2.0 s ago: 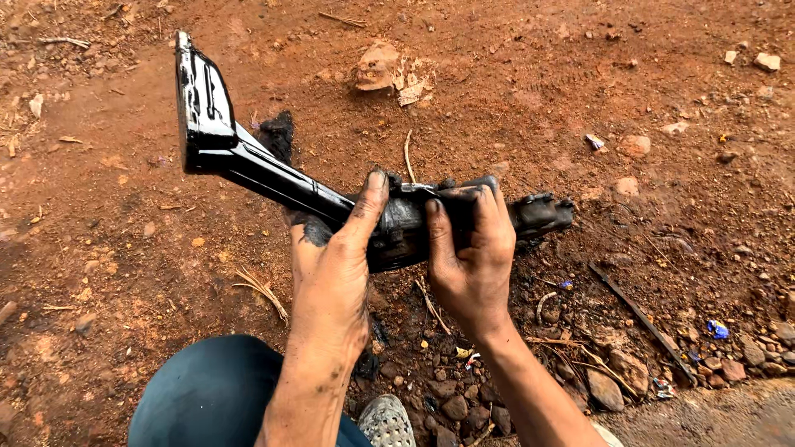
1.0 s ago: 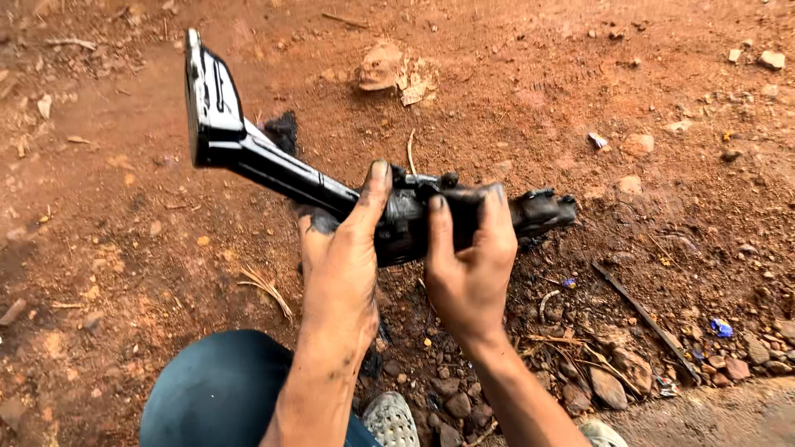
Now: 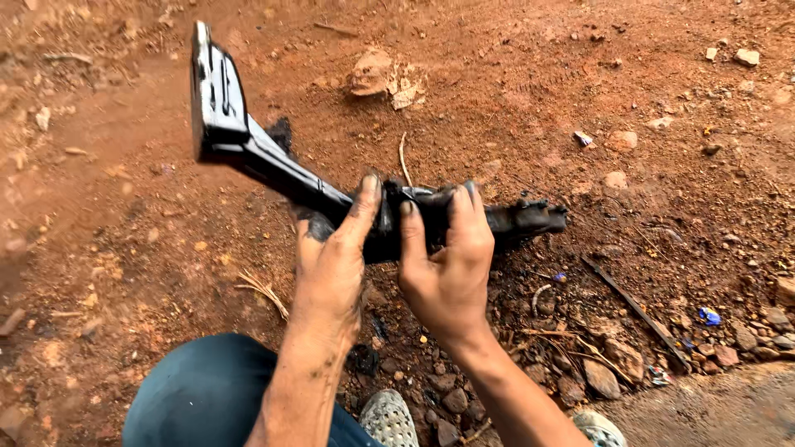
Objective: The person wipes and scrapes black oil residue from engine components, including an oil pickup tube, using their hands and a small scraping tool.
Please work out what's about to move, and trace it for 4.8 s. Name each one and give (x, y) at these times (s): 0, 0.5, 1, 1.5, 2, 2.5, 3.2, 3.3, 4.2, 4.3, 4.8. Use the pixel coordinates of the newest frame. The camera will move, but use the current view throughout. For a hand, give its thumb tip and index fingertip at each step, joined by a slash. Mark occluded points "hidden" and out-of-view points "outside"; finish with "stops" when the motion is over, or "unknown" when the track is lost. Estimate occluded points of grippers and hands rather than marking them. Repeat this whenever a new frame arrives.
black oily engine part with oil pickup tube: (381, 226) (373, 227) (370, 228) (380, 233) (391, 236) (396, 237) (400, 225) (404, 231) (401, 233) stops
small flat metal scraper: (435, 196) (422, 196) (415, 203) (443, 215) (437, 213) (464, 211) (445, 198) (446, 203) stops
left hand: (369, 185)/(359, 182) (359, 186)/(351, 191) (357, 189)/(334, 167) (368, 199)/(344, 185) (384, 199)/(367, 202) (394, 197)/(387, 208) (395, 190)/(377, 187) (394, 186)/(374, 187) (395, 196)/(375, 197) stops
right hand: (408, 204)/(421, 211) (397, 208)/(407, 212) (391, 222)/(409, 222) (424, 217)/(440, 232) (417, 213)/(418, 229) (437, 218)/(442, 227) (421, 204)/(425, 225) (433, 208)/(434, 223) (430, 209)/(435, 227) stops

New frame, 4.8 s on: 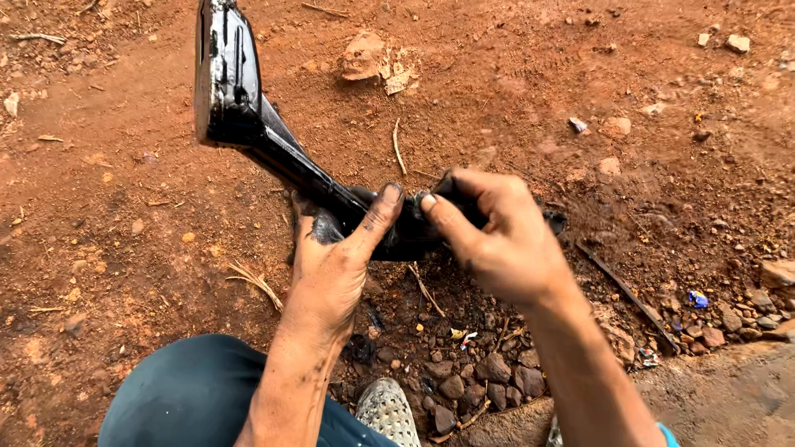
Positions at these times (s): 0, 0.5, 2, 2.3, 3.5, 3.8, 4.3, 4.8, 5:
small flat metal scraper: (442, 204) (440, 199) (453, 221) (480, 195) (457, 219) (444, 215) (456, 222) (450, 224) (446, 227)
left hand: (390, 197)/(369, 193) (384, 188)/(370, 191) (388, 202)/(369, 201) (388, 216)/(367, 205) (380, 226)/(359, 209) stops
right hand: (426, 207)/(433, 228) (430, 198)/(431, 219) (427, 219)/(445, 216) (463, 201)/(465, 191) (437, 221)/(446, 209) (426, 221)/(435, 211) (432, 222)/(432, 214) (429, 226)/(427, 217) (424, 230)/(425, 221)

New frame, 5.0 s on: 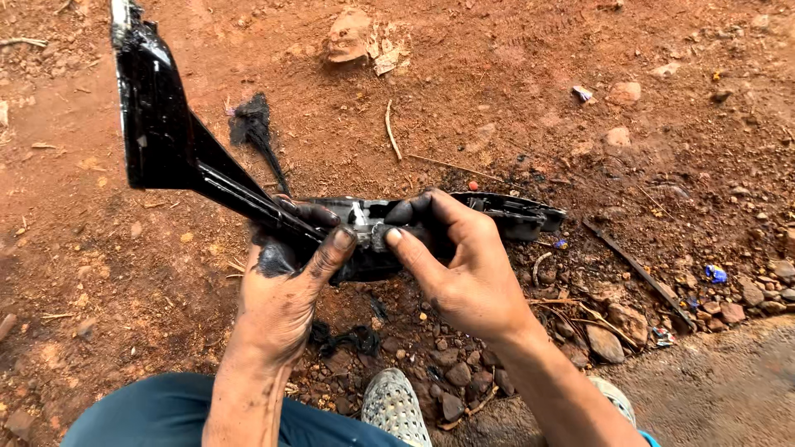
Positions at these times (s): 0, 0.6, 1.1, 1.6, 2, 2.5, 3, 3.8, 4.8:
black oily engine part with oil pickup tube: (360, 250) (364, 251) (363, 249) (353, 244) (362, 252) (366, 251) (374, 238) (397, 224) (394, 227)
small flat metal scraper: (414, 233) (415, 236) (410, 235) (450, 215) (429, 222) (423, 223) (475, 213) (497, 206) (498, 204)
left hand: (341, 239)/(321, 219) (347, 237)/(326, 220) (347, 235)/(326, 217) (328, 222)/(307, 213) (339, 233)/(316, 218) (345, 233)/(326, 224) (351, 219)/(328, 214) (381, 203)/(346, 199) (375, 203)/(328, 193)
right hand: (390, 239)/(391, 229) (394, 237)/(395, 227) (385, 242)/(388, 231) (460, 219)/(463, 198) (438, 215)/(419, 214) (423, 217)/(414, 221) (475, 208)/(470, 216) (489, 193)/(489, 209) (486, 196)/(489, 214)

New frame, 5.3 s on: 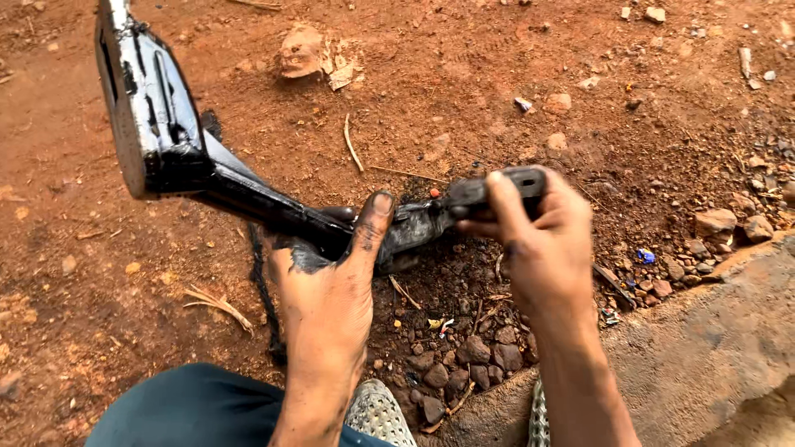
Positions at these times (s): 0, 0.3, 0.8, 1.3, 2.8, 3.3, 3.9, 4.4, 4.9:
black oily engine part with oil pickup tube: (395, 232) (397, 234) (394, 232) (382, 227) (388, 235) (385, 230) (365, 230) (355, 227) (343, 224)
small flat metal scraper: (493, 190) (489, 191) (501, 193) (513, 185) (480, 180) (456, 180) (465, 201) (442, 203) (430, 204)
left hand: (379, 209)/(349, 219) (379, 208)/(323, 202) (371, 211)/(335, 210) (360, 203)/(324, 205) (367, 205)/(326, 211) (361, 206)/(311, 197) (349, 198)/(299, 194) (346, 190)/(289, 181) (326, 189)/(282, 195)
right hand: (503, 175)/(494, 186) (490, 178)/(485, 184) (496, 188)/(498, 190) (494, 200)/(510, 199) (467, 186)/(467, 182) (450, 194)/(458, 183) (460, 215)/(450, 186) (439, 215)/(433, 197) (424, 213)/(417, 197)

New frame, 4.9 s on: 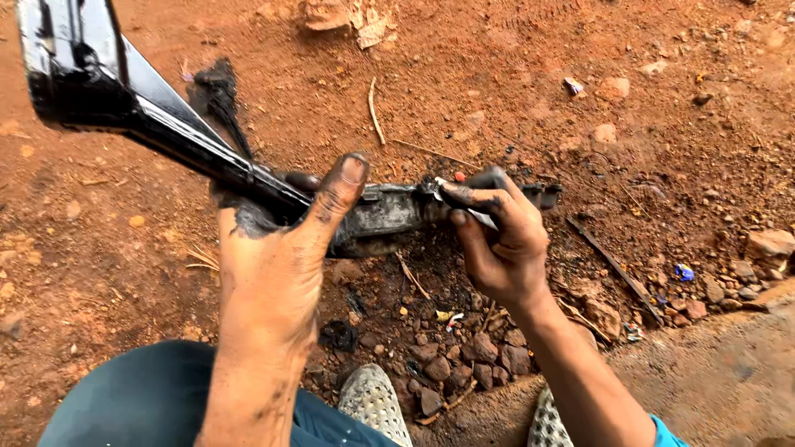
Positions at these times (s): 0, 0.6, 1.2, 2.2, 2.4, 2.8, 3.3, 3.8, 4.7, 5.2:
black oily engine part with oil pickup tube: (363, 215) (282, 219) (272, 224) (267, 229) (265, 228) (271, 234) (267, 237) (266, 237) (279, 237) (281, 240)
small flat metal scraper: (465, 202) (383, 196) (379, 178) (368, 175) (376, 205) (354, 200) (375, 198) (349, 204) (412, 203) (397, 194)
left hand: (348, 173)/(299, 171) (265, 174)/(196, 157) (250, 178)/(232, 191) (238, 185)/(220, 192) (239, 185)/(233, 196) (252, 201)/(237, 206) (247, 200)/(241, 211) (243, 200)/(236, 213) (251, 198)/(220, 201) (248, 205)/(236, 211)
right hand: (456, 211)/(451, 192) (377, 208)/(371, 187) (369, 199)/(368, 185) (364, 187)/(367, 206) (364, 215)/(366, 195) (355, 221)/(356, 203) (380, 219)/(380, 204) (358, 227)/(361, 213) (414, 209)/(417, 196) (398, 191)/(404, 180)

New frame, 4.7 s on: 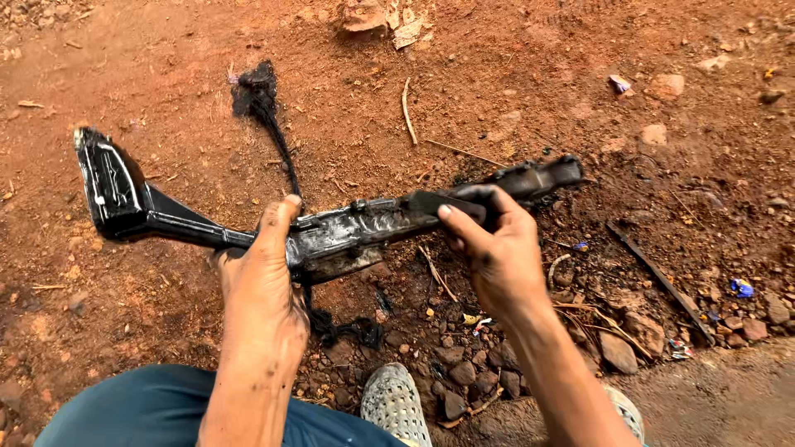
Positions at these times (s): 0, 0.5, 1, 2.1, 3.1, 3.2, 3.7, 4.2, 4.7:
black oily engine part with oil pickup tube: (316, 240) (317, 243) (332, 239) (336, 239) (362, 239) (368, 244) (327, 254) (343, 240) (341, 245)
small flat metal scraper: (446, 206) (431, 197) (446, 204) (421, 206) (412, 223) (411, 224) (421, 228) (451, 212) (434, 223)
left hand: (289, 203)/(263, 205) (286, 209)/(277, 215) (298, 208)/(288, 219) (306, 208)/(266, 225) (330, 217)/(290, 258) (342, 224)/(303, 264) (297, 225)/(262, 246) (316, 210)/(274, 221) (321, 214)/(269, 229)
right hand: (448, 213)/(452, 199) (432, 195)/(438, 184) (436, 198)/(440, 208) (423, 203)/(427, 201) unknown

